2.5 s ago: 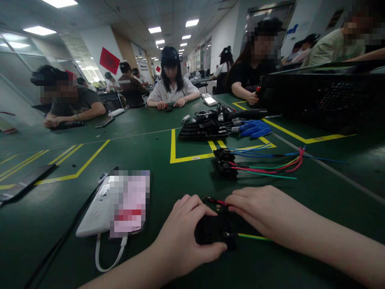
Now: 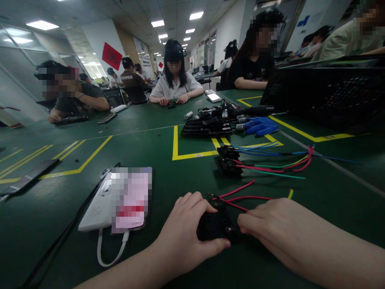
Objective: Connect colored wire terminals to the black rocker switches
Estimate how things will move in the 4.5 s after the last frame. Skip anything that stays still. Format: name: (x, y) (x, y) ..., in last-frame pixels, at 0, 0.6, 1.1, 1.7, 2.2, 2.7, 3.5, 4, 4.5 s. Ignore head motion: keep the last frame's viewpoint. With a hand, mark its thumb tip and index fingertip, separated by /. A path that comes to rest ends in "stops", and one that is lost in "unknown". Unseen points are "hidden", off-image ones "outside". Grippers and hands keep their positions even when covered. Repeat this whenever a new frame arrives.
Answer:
black rocker switch socket: (217, 226) (216, 225) (215, 219) (210, 202) stops
yellow-green wire: (288, 200) (296, 201) (294, 194) (281, 184) (282, 179) (281, 182) (280, 179) (279, 178) (259, 187)
bunch of red wires: (241, 198) (241, 198) (240, 197) (230, 192) (229, 197) stops
left hand: (221, 245)/(214, 221) (222, 245)/(214, 221) (219, 233)/(214, 213) (214, 213)/(209, 197) (217, 214)/(210, 198) stops
right hand: (252, 226)/(249, 243) (253, 226)/(244, 238) (248, 213)/(242, 230) (237, 199)/(231, 207) (237, 198)/(229, 205) (236, 199)/(230, 205) (238, 198)/(228, 203) (239, 198)/(227, 202) unknown

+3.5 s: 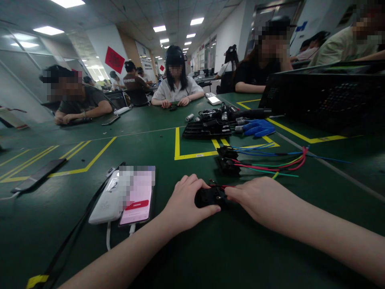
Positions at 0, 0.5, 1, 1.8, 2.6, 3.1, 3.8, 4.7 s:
yellow-green wire: (275, 177) (274, 175) (256, 184) (232, 195) (232, 191) (233, 195) stops

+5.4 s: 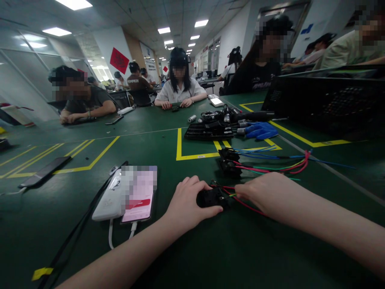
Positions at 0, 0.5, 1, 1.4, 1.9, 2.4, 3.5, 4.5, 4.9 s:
yellow-green wire: (234, 194) (235, 196) (232, 193) (234, 197) (235, 193) (233, 194) (236, 195) (259, 191) (248, 193)
right hand: (249, 191)/(241, 198) (251, 194)/(242, 201) (245, 189)/(236, 197) (247, 194)/(247, 205) (251, 190)/(243, 200) (249, 189)/(239, 198) (246, 192)/(243, 201) (237, 200)/(235, 208) (220, 196)/(238, 208)

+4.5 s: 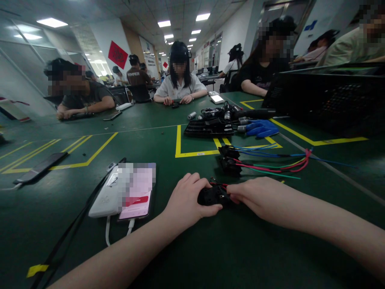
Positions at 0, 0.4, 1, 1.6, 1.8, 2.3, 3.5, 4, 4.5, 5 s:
yellow-green wire: (259, 189) (248, 191) (227, 195) (228, 193) stops
right hand: (236, 197)/(234, 206) (219, 194)/(237, 205) (217, 193)/(236, 205) (219, 197)/(242, 204) (220, 195)/(243, 202) (220, 196)/(243, 203) (219, 199)/(243, 206) (221, 196)/(245, 204) (221, 197)/(245, 202) (221, 197)/(235, 206)

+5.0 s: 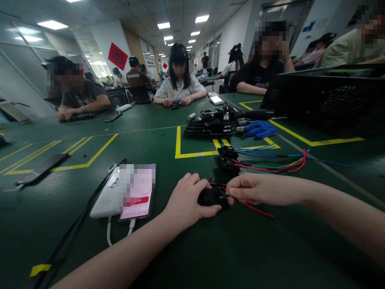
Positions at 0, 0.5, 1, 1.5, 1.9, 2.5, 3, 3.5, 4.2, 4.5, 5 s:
yellow-green wire: (226, 191) (225, 195) hidden hidden hidden hidden hidden hidden hidden (227, 200) (237, 202)
left hand: (216, 209)/(208, 194) (217, 209)/(208, 195) (216, 209)/(207, 195) (215, 209)/(208, 194) (219, 212)/(210, 196) (223, 213)/(216, 193) stops
right hand: (219, 197)/(234, 206) (216, 202)/(230, 204) (217, 202)/(231, 203) (219, 199)/(229, 201) (214, 203)/(230, 206) (215, 204)/(227, 208) (214, 205)/(228, 207) (216, 203)/(229, 207) (214, 204)/(229, 208) (218, 204)/(235, 209) (242, 206)/(253, 219)

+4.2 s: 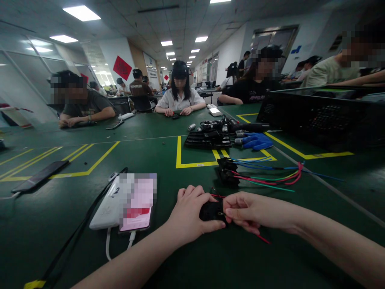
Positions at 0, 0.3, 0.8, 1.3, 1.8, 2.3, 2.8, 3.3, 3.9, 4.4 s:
yellow-green wire: hidden (228, 212) (237, 214) (241, 211) (236, 208) (240, 212) (242, 212) (241, 210) (242, 215) (236, 204)
right hand: (216, 216)/(231, 221) (220, 217)/(236, 222) (243, 219)/(254, 233) (250, 214)/(257, 227) (252, 203)/(245, 212) (252, 207)/(249, 218) (257, 205)/(247, 215) (258, 203)/(247, 212) (250, 213)/(250, 226) (253, 197)/(243, 206)

